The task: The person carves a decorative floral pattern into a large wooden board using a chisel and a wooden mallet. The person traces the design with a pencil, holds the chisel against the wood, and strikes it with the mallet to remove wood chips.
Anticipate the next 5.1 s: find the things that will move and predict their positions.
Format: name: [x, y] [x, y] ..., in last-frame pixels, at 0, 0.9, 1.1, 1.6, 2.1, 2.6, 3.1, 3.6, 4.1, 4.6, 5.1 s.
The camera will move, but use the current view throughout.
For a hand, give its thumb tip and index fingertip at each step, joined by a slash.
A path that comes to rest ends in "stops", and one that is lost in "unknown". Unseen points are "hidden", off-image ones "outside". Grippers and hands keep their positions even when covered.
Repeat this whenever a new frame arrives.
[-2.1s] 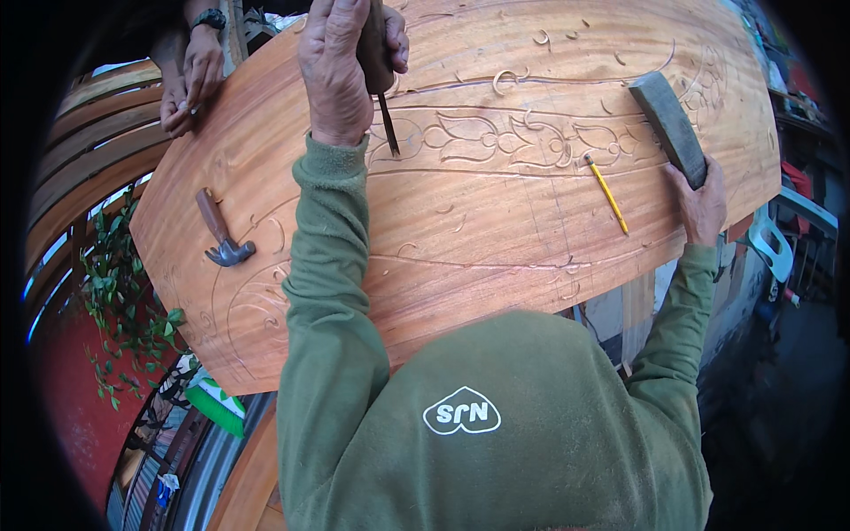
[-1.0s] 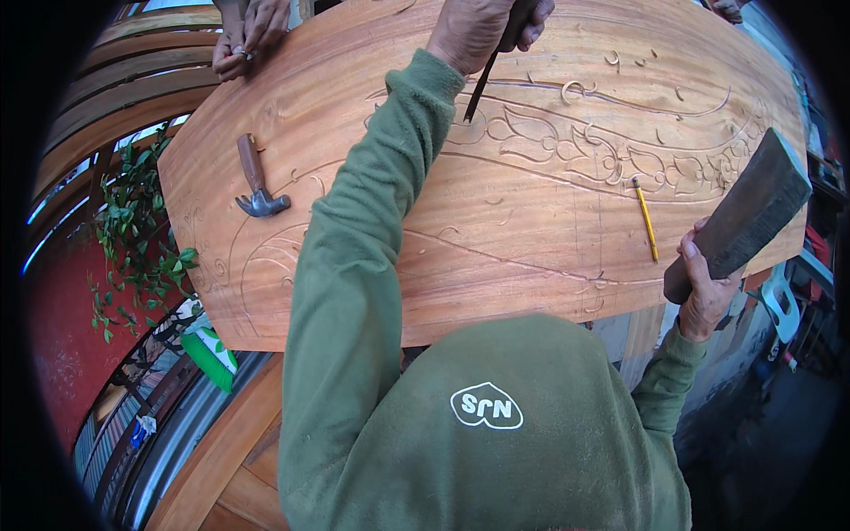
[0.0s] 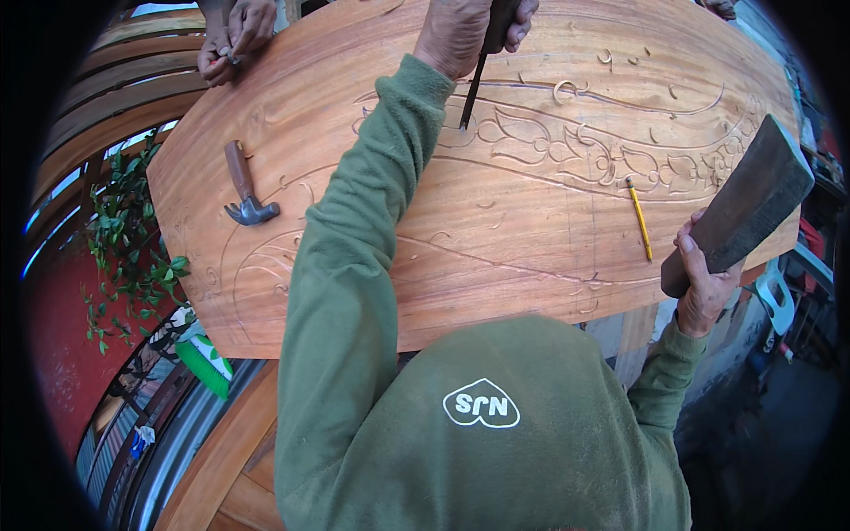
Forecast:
wood-handled carving chisel: [487, 45] [501, 50] [496, 48] [460, 50] [433, 63] [400, 76] [368, 84] [361, 111] [359, 148] [371, 175] [403, 260]
dark wooden block mallet: [741, 203] [674, 20] outside hidden hidden hidden [249, 77] [218, 114] [191, 197] [231, 254] [301, 170]
left hand: outside outside outside outside outside [334, 5]/[357, 14] [306, 52]/[319, 60] [297, 73]/[322, 87] [289, 124]/[322, 133] [301, 160]/[334, 163] [384, 245]/[365, 239]

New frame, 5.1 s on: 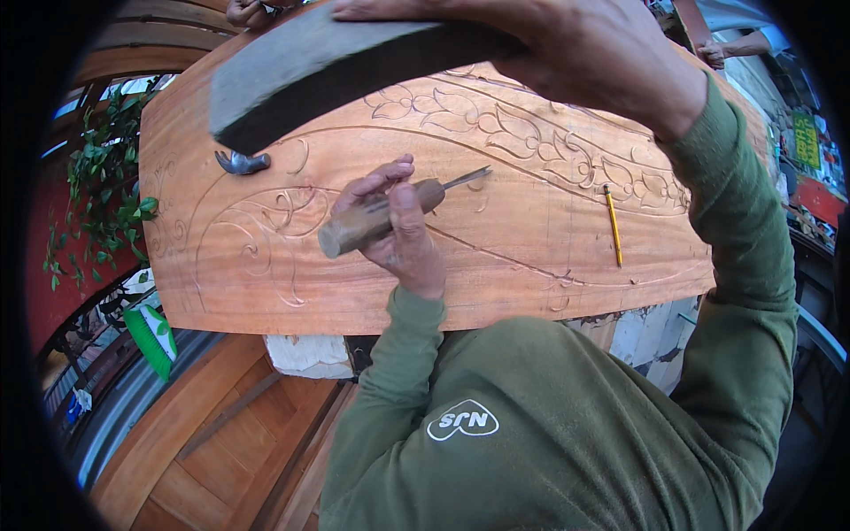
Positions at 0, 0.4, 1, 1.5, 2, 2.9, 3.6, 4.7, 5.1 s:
wood-handled carving chisel: [402, 208] [405, 178] [422, 199] [403, 222] [386, 138] [390, 67] [415, 42] [480, 187] [472, 170]
dark wooden block mallet: [365, 64] [406, 12] [290, 75] [318, 206] [275, 155] [280, 31] hidden [658, 227] [672, 235]
left hand: [390, 186]/[368, 183] [408, 172]/[375, 175] [434, 204]/[398, 201] [423, 188]/[398, 190] [383, 119]/[365, 122] [391, 53]/[387, 48] [423, 18]/[416, 18] [477, 197]/[489, 132] [485, 184]/[480, 121]
right hand: [464, 30]/[339, 18] [542, 26]/outside [456, 41]/outside [338, 189]/[307, 259] [300, 61]/[243, 118] outside outside [619, 255]/[654, 226] [644, 258]/[685, 241]

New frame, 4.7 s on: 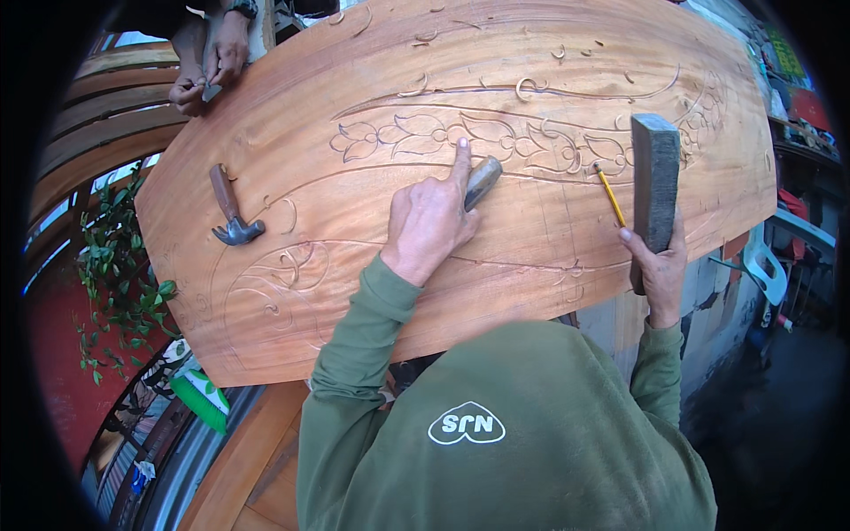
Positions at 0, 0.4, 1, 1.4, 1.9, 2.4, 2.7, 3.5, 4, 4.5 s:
wood-handled carving chisel: [465, 202] [453, 186] [446, 168] [453, 199] [465, 219] [461, 246] [437, 256] [459, 185] [447, 188] [453, 190]
dark wooden block mallet: [653, 196] [682, 209] [685, 237] [689, 246] [685, 244] [684, 237] [709, 293] [724, 253] stops
left hand: [465, 212]/[459, 144] [469, 196]/[447, 135] [467, 175]/[442, 132] [477, 204]/[455, 157] [495, 215]/[467, 177] [490, 253]/[466, 236] [461, 259]/[454, 222] [485, 188]/[500, 154] [472, 195]/[480, 158] [482, 196]/[487, 156]
right hand: [622, 232]/[653, 191] [653, 223]/[690, 196] [646, 214]/[675, 189] [648, 214]/[682, 195] [645, 219]/[675, 197] [647, 228]/[684, 205] [635, 228]/[658, 214] [674, 131]/[684, 129] [654, 114]/[657, 118] [689, 161]/[690, 155]

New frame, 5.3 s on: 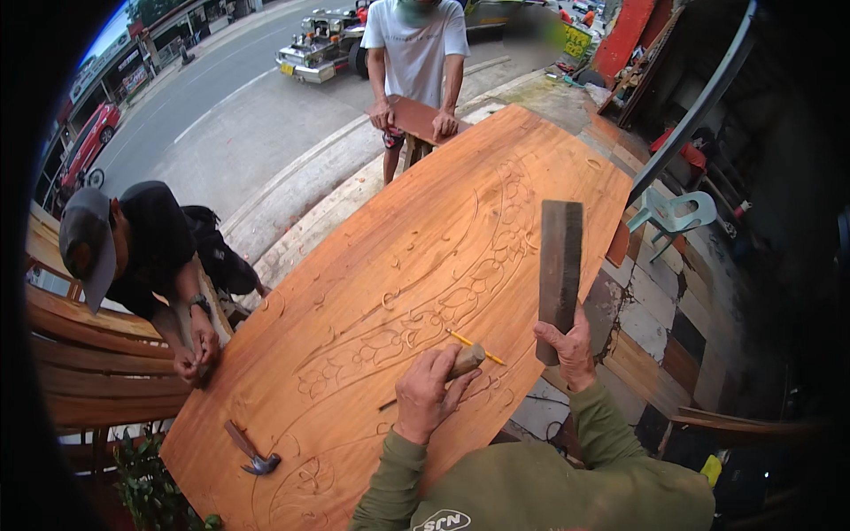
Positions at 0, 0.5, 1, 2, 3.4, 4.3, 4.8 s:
wood-handled carving chisel: [438, 376] [432, 363] [405, 346] [409, 348] [397, 361] [387, 377] [387, 386]
dark wooden block mallet: [559, 279] [521, 342] [503, 350] [477, 349] [448, 360] [426, 416] [469, 468]
left hand: [477, 372]/[460, 346] [489, 364]/[456, 350] [463, 346]/[430, 333] [452, 343]/[434, 334] [440, 358]/[434, 357] [436, 387]/[426, 386] [430, 398]/[416, 396]
right hand: [541, 322]/[550, 301] [525, 376]/[532, 343] [519, 391]/[527, 370] [481, 376]/[498, 351] [476, 385]/[492, 357] [469, 399]/[486, 377] [468, 416]/[488, 399]

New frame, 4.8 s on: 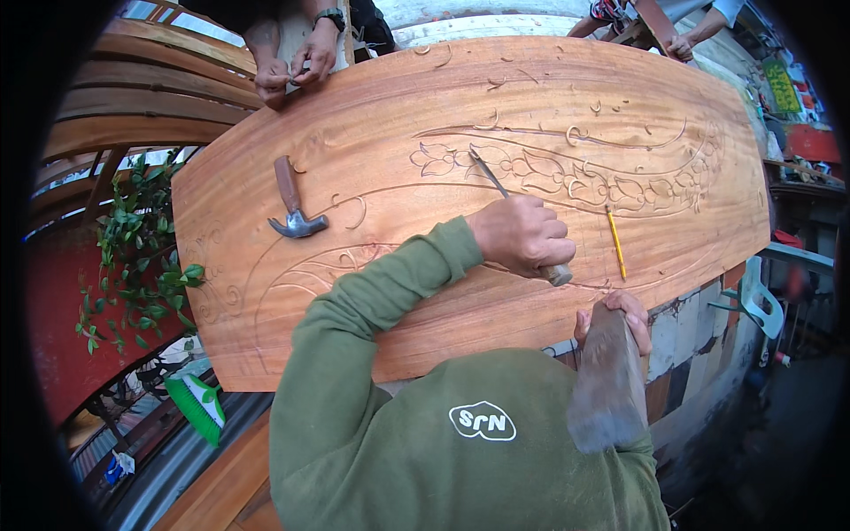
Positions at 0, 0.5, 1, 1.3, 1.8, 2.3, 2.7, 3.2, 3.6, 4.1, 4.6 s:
wood-handled carving chisel: [519, 218] [502, 214] [482, 218] [472, 221] [462, 219] [469, 218] [486, 250] [551, 152] [527, 89] [515, 93] [517, 91]
dark wooden block mallet: [608, 378] [536, 300] [518, 395] [494, 388] [453, 362] [474, 324] [571, 311] [670, 288] [674, 267] [681, 240] [665, 172]
left hand: [555, 261]/[546, 250] [537, 271]/[529, 257] [513, 266]/[493, 250] [486, 273]/[478, 258] [458, 274]/[465, 256] [468, 270]/[478, 258] [522, 291]/[520, 283] [587, 165]/[571, 132] [538, 29]/[538, 42] [519, 26]/[519, 39] [541, 47]/[529, 47]
right hand: [576, 305]/[623, 305] [559, 296]/[587, 284] [540, 313]/[571, 320] [532, 318]/[546, 322] [519, 309]/[517, 307] [530, 300]/[526, 289] [571, 307]/[609, 288] [626, 313]/[653, 287] [638, 303]/[653, 280] [652, 274]/[666, 249] [614, 67]/[605, 22]

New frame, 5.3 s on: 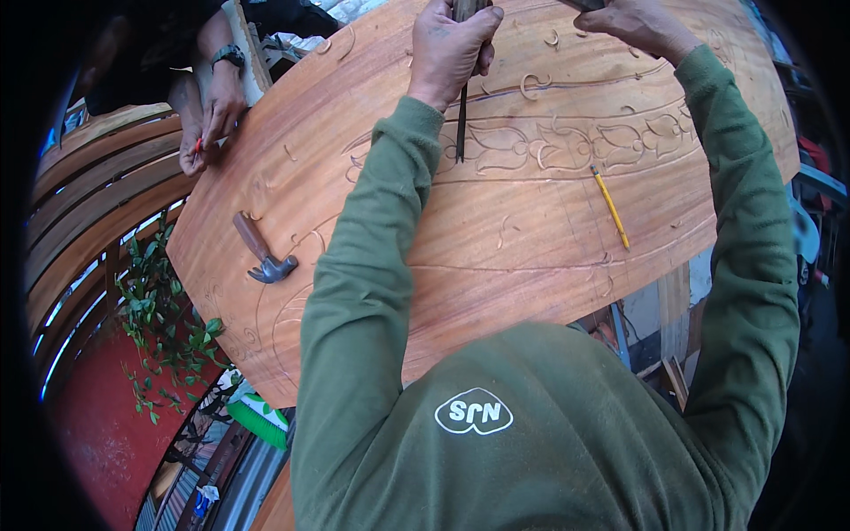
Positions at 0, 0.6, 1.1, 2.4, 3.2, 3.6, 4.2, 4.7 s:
wood-handled carving chisel: [466, 60] [495, 69] [524, 86] [543, 119] [550, 149] [547, 154] [540, 171] [541, 184]
dark wooden block mallet: [584, 4] [588, 19] [692, 22] [695, 113] [714, 200] [681, 204] [702, 228] [661, 244]
left hand: [497, 4]/[484, 5] [542, 27]/[532, 25] [583, 48]/[550, 33] [608, 107]/[586, 91] [615, 159]/[602, 134] [614, 169]/[602, 142] [607, 195]/[595, 169] [599, 215]/[595, 191]
right hand: [581, 9]/outside [608, 48]/outside [650, 48]/[659, 17] [663, 147]/[698, 103] [660, 204]/[709, 176] [646, 224]/[705, 203] [646, 241]/[703, 216] [618, 260]/[686, 242]

